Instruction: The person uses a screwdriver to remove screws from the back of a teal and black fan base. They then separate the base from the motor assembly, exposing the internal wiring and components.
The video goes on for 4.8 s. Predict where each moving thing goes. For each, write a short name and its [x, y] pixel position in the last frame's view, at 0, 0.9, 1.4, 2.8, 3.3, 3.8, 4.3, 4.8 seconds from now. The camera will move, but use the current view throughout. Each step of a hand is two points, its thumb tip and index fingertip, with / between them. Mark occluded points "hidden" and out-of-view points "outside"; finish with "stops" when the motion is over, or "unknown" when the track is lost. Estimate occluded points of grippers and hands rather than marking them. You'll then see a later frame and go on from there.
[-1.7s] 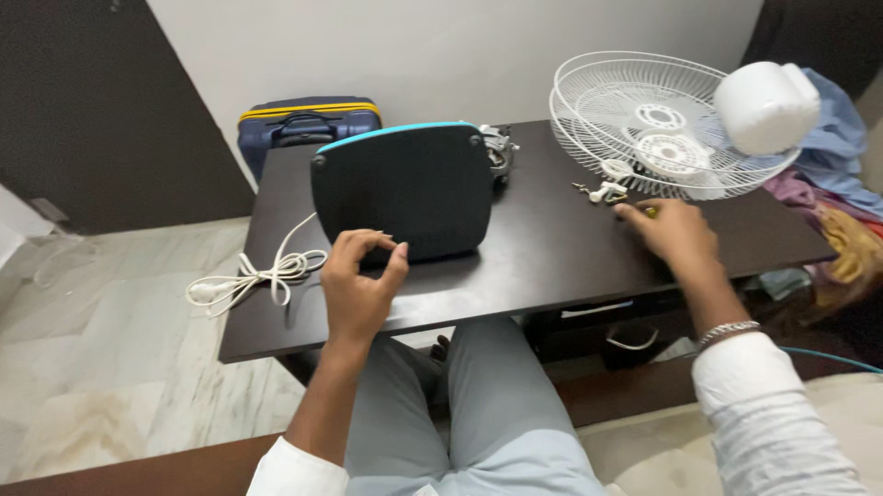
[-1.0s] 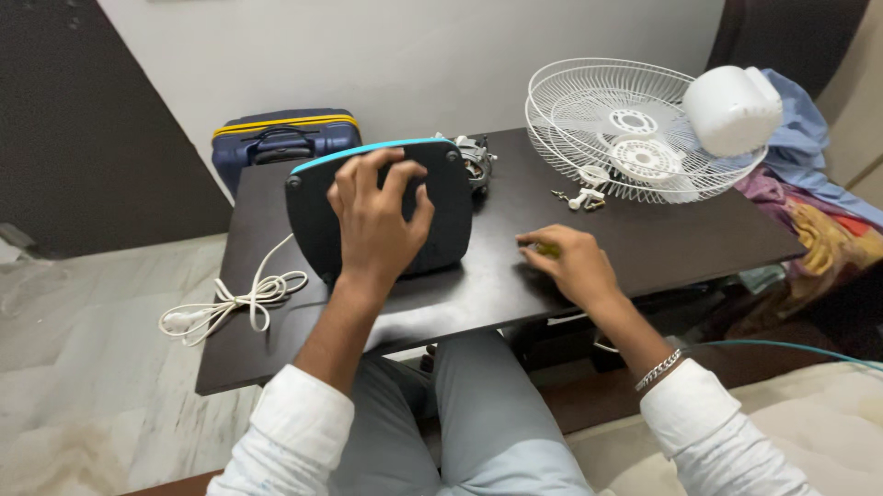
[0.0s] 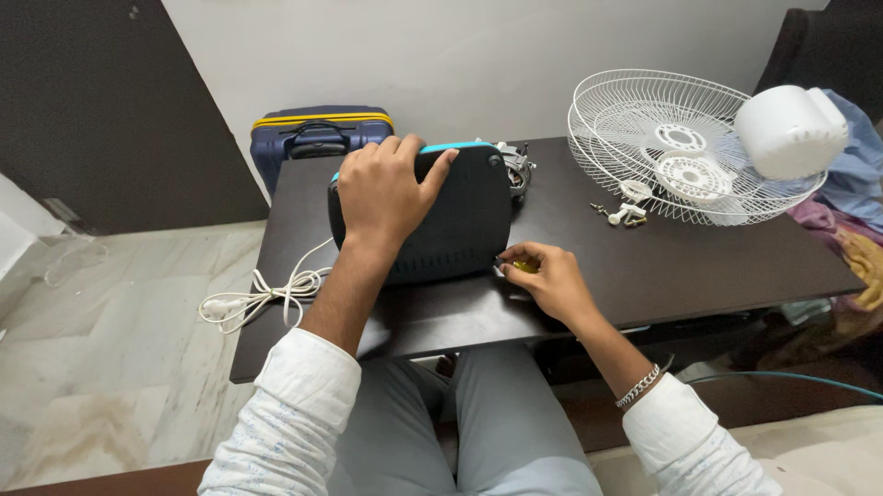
yellow-handled screwdriver: [524, 263] [522, 255] [521, 254] [525, 257] [520, 255] [521, 260] [574, 247] [544, 304]
left hand: [453, 154]/[416, 153] [456, 157]/[418, 157] [458, 154]/[421, 154] [454, 154]/[418, 153] [456, 157]/[418, 157] [449, 171]/[436, 142] [500, 273]/[497, 253] [500, 270]/[495, 258]
right hand: [505, 267]/[505, 259] [501, 261]/[498, 245] [500, 263]/[500, 241] [501, 259]/[508, 238] [498, 260]/[495, 236] [502, 272]/[503, 234] [558, 248]/[543, 226] [523, 294]/[534, 289]

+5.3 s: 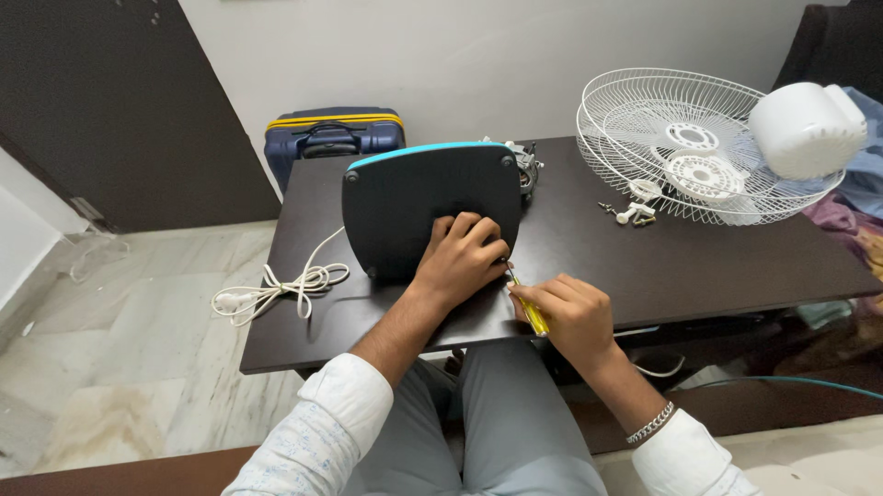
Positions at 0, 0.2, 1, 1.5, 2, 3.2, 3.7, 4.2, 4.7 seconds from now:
yellow-handled screwdriver: [528, 306] [525, 310] [521, 316] [521, 311] [522, 308] [518, 290] stops
right hand: [518, 298]/[515, 289] [514, 303]/[506, 291] [506, 316]/[494, 297] [509, 311]/[495, 293] [511, 310]/[498, 286] [518, 321]/[512, 303] [527, 319]/[520, 308] [523, 329]/[515, 318] [526, 331]/[516, 317]

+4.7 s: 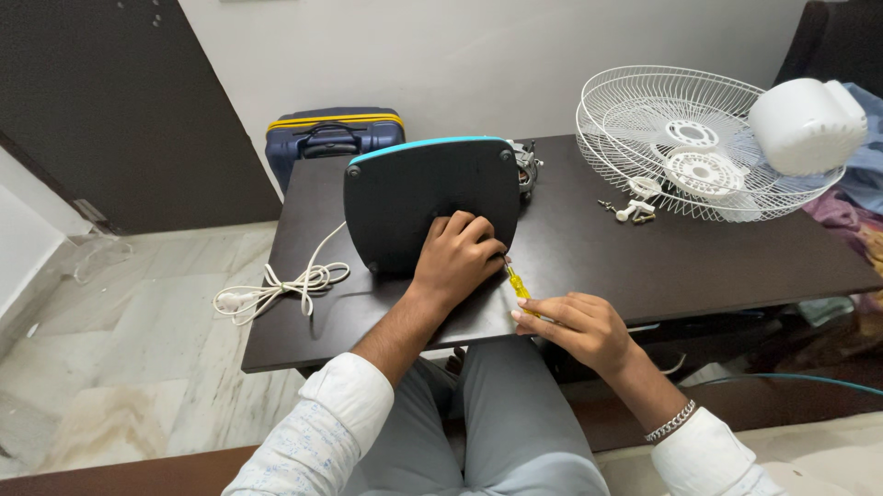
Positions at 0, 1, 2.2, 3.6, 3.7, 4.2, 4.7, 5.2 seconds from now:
left hand: [502, 260]/[497, 252] [501, 258]/[498, 249] [456, 151]/[408, 166] [457, 156]/[409, 172] stops
right hand: [525, 327]/[515, 314] [526, 311]/[517, 304] [522, 314]/[517, 302] [513, 305]/[504, 296] [520, 301]/[506, 292] [522, 300]/[509, 292] [526, 297]/[513, 291] [514, 313]/[520, 304]

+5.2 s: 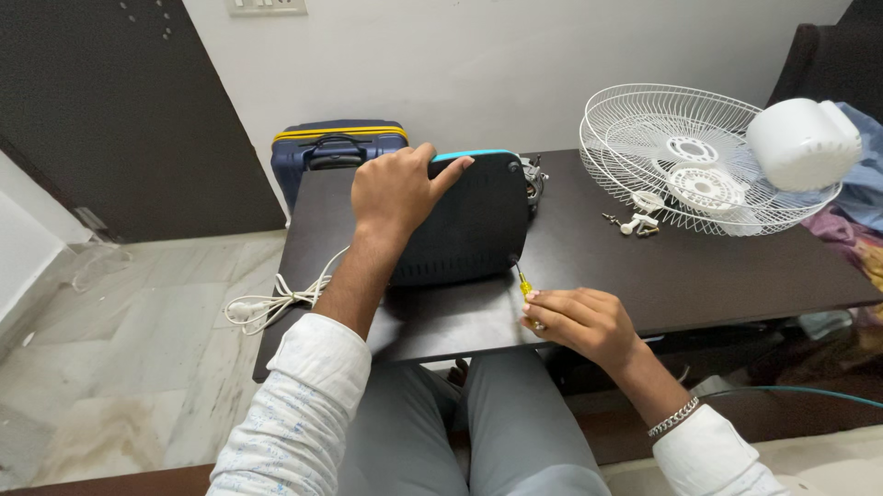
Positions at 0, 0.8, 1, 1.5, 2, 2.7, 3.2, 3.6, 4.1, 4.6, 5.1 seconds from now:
teal and black fan base: [446, 218] [445, 217] [443, 218] [447, 216] [447, 218] [453, 219] [457, 225] stops
yellow-handled screwdriver: [527, 291] [556, 293] [556, 297] [556, 296] [553, 298] [560, 279] [563, 281] [550, 272] [559, 269] stops
left hand: [469, 163]/[419, 182] [487, 202]/[479, 169] [508, 273]/[514, 240] [511, 264]/[508, 260] [508, 268]/[516, 229] [458, 173]/[413, 180] [464, 179]/[416, 184] stops
right hand: [525, 319]/[530, 311] [542, 294]/[544, 280] [543, 294]/[545, 282] [541, 293]/[543, 282] [538, 294]/[541, 282] [546, 282]/[547, 260] [555, 283]/[547, 261] [554, 283]/[561, 270] [556, 276]/[566, 263] [558, 262]/[546, 270] [560, 271]/[567, 265]

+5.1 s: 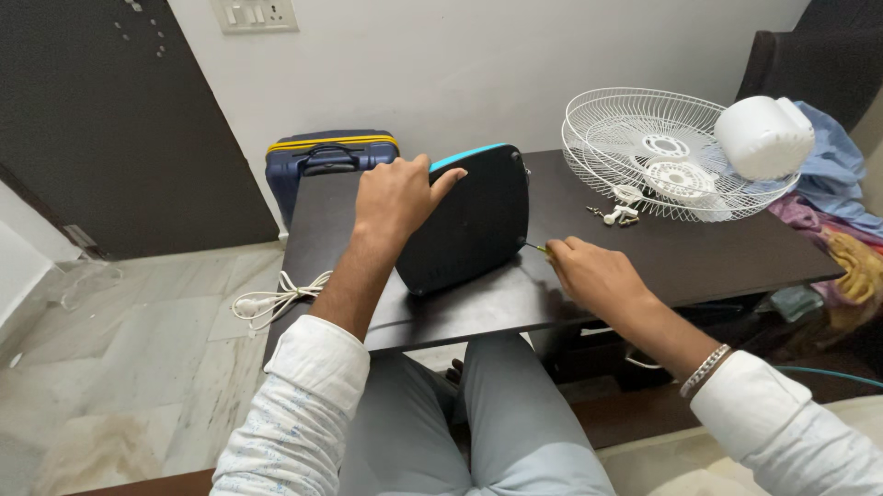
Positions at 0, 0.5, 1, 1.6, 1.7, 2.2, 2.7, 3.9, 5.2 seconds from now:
right hand: [551, 261]/[558, 255] [550, 252]/[548, 257] [541, 260]/[552, 258] [540, 254]/[551, 248] [541, 256]/[550, 254] [540, 250]/[545, 261] [537, 261]/[548, 256] [536, 252]/[545, 250] [538, 256]/[533, 241]

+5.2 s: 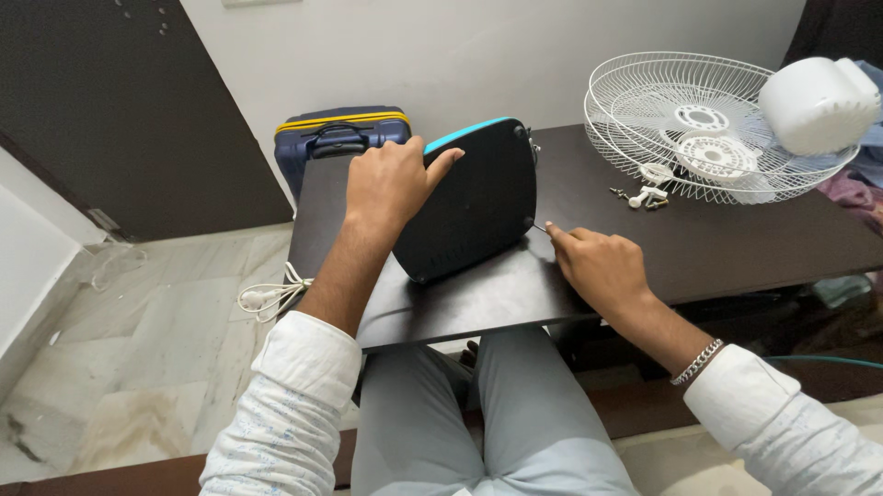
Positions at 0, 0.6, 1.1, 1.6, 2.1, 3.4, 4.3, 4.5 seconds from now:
teal and black fan base: [461, 201] [461, 202] [455, 206] [447, 205] [453, 209] [430, 212] [431, 224] [434, 226]
yellow-handled screwdriver: [549, 233] [550, 240] [543, 249] [544, 249] [569, 264] [523, 193] [525, 200] [522, 208]
left hand: [460, 155]/[413, 171] [460, 157]/[413, 169] [456, 161]/[412, 167] [449, 161]/[407, 164] [453, 171]/[415, 160] [500, 266]/[502, 235] [411, 254]/[376, 232] [350, 291]/[317, 259]
right hand: [554, 243]/[549, 228] [558, 250]/[550, 232] [548, 262]/[557, 262] [546, 243]/[537, 249] [557, 268]/[563, 282] [544, 166]/[511, 186] [516, 217]/[518, 207] [502, 237]/[510, 206]

